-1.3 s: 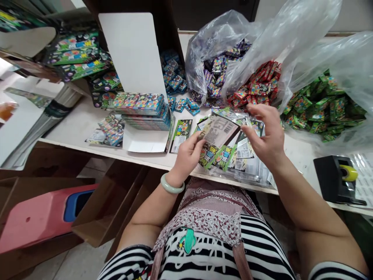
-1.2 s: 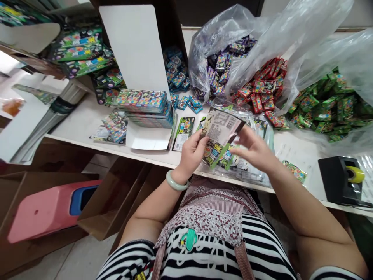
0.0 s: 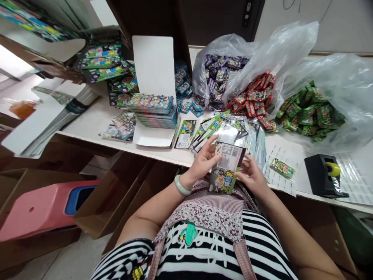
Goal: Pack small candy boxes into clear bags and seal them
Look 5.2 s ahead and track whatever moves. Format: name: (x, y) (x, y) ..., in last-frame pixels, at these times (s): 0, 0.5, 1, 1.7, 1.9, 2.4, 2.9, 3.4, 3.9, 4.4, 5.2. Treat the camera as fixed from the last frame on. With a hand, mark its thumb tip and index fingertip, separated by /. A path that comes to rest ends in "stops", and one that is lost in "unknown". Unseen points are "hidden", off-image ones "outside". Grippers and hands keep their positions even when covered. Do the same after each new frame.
clear bag with printed black and green card: (226, 167) (227, 176) (227, 172) (224, 167) (222, 163) (230, 156) (237, 152) (237, 151) (234, 149) (232, 151) (232, 141)
left hand: (223, 154)/(219, 134) (217, 153)/(217, 154) (225, 153)/(224, 152) (220, 151)/(224, 153) (218, 151)/(220, 151) (229, 143)/(228, 142) (231, 137)/(228, 137) (233, 137)/(231, 137) (234, 135)/(232, 139) (236, 138)/(231, 138) (216, 125)/(213, 122)
right hand: (233, 171)/(236, 155) (241, 158)/(238, 157) (236, 156)/(239, 156) (235, 156)/(234, 154) (234, 154)/(232, 153) (241, 145)/(240, 144) (288, 146)/(286, 145) (291, 147)/(292, 152) (239, 132)/(241, 134) (236, 134)/(238, 135) (303, 113)/(316, 101)

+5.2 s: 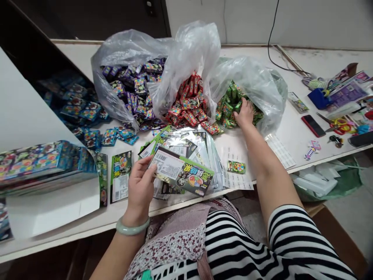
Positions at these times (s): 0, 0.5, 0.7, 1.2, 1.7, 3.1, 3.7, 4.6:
clear bag with printed black and green card: (182, 171) (164, 163) (163, 168) (162, 177) (156, 179) (161, 177) (167, 180) (159, 174)
small green candy box: hidden (217, 138) (199, 152) (198, 153) (195, 154) (187, 164) (183, 171) hidden
small red candy box: (208, 128) (208, 128) (208, 128) (208, 128) (208, 128) (208, 128) (208, 128) (203, 138)
left hand: (153, 164)/(150, 159) (142, 168)/(133, 166) (142, 175)/(132, 172) (150, 184)/(134, 170) (163, 188)/(160, 162) (174, 190)/(163, 160) (177, 190)/(167, 161) (169, 184)/(153, 158)
right hand: (238, 112)/(243, 100) (219, 138)/(220, 130) (203, 155)/(201, 151) (200, 161)/(192, 145) (198, 152)/(205, 148) (190, 177)/(178, 154) (180, 183)/(172, 162) (207, 145)/(207, 137)

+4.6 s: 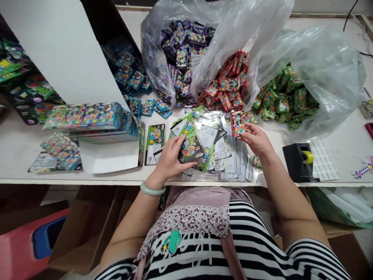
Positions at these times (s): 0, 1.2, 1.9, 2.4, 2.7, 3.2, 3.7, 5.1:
clear bag with printed black and green card: (189, 150) (192, 153) (190, 155) (175, 153) (166, 153) (171, 155) (178, 155) (152, 162)
small red candy box: (237, 124) (214, 147) (201, 150) hidden hidden hidden hidden hidden
small purple candy box: hidden hidden hidden hidden (182, 93) (209, 125) (209, 134) hidden
left hand: (196, 162)/(187, 134) (200, 168)/(194, 138) (200, 170)/(192, 140) (187, 167)/(172, 137) (178, 165)/(159, 136) (182, 166)/(167, 139) (187, 167)/(176, 139) (169, 175)/(145, 143)
right hand: (240, 132)/(240, 124) (219, 157)/(211, 138) (203, 166)/(199, 144) (184, 100)/(183, 94) (182, 94)/(182, 92) (209, 122)/(211, 116) (210, 143)/(209, 124) (157, 107)/(159, 105)

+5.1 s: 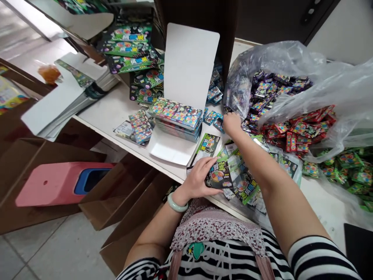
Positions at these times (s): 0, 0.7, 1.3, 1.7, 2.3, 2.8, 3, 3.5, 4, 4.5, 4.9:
clear bag with printed black and green card: (216, 174) (235, 179) (239, 183) (241, 190) (264, 204) (262, 211) (262, 211) (262, 214) (267, 218) (267, 220) (265, 215)
small blue candy box: (221, 124) (260, 175) (265, 179) (261, 195) (276, 179) (263, 186) (263, 186) (263, 186) (263, 189) (267, 196) (264, 188)
left hand: (224, 193)/(220, 157) (236, 195)/(237, 162) (241, 200)/(245, 167) (242, 208)/(249, 175) (265, 188)/(260, 172) (261, 202)/(257, 177) (257, 199)/(255, 179) (260, 190)/(258, 188) (271, 195)/(264, 190) (264, 200)/(263, 199) (265, 195)/(262, 193)
right hand: (223, 121)/(224, 119) (269, 170)/(267, 164) (271, 194)/(270, 176) (267, 209)/(259, 188) (282, 192)/(276, 180) (278, 201)/(273, 190) (277, 201)/(286, 191) (282, 197)/(277, 194) (278, 199)/(280, 196) (279, 207)/(279, 204) (283, 204)/(279, 198)

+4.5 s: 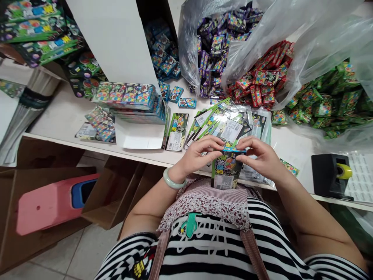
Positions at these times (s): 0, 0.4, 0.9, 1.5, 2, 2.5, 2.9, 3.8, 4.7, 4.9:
clear bag with printed black and green card: (227, 169) (226, 166) (226, 164) (226, 165) (225, 164) (230, 165) (227, 166) (225, 165) (123, 91) (124, 94)
left hand: (221, 153)/(222, 152) (225, 149)/(223, 149) (224, 143)/(222, 143) (225, 144)/(221, 143) (223, 143)/(220, 142) (230, 147)/(227, 147) (224, 146)/(222, 148) (207, 173)/(214, 162) (96, 94)/(86, 81) (64, 94)/(63, 97)
right hand: (236, 155)/(238, 153) (243, 152)/(240, 148) (285, 146)/(283, 144) (290, 146)/(287, 146) (285, 147)/(284, 147) (255, 143)/(258, 147) (230, 141)/(235, 144) (229, 141)/(232, 143) (218, 131)/(220, 129) (170, 105)/(173, 103)

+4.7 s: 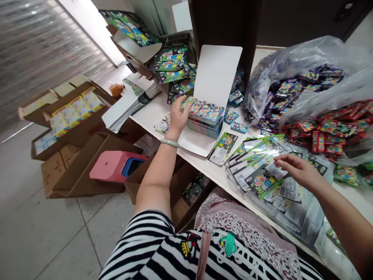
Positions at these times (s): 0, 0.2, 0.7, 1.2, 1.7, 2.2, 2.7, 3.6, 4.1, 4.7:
stack of filled candy bags: (203, 117) (203, 117) (197, 119) (194, 129) (191, 132) (192, 134) (194, 129) (196, 129) (195, 130) (200, 129)
left hand: (189, 107)/(188, 98) (173, 103)/(171, 105) (190, 121)/(183, 119) (184, 140)/(182, 136) (186, 150)/(181, 150) (187, 144)/(181, 145) (186, 142)/(180, 140) (184, 144)/(181, 143) (174, 138)/(174, 137) (185, 130)/(186, 129)
right hand: (272, 161)/(272, 160) (239, 128)/(239, 126) (199, 113)/(207, 111) (189, 136)/(187, 120) (185, 138)/(185, 122) (193, 128)/(190, 118) (190, 143)/(187, 130) (187, 143)/(179, 134) (191, 148)/(182, 142) (195, 143)/(191, 138)

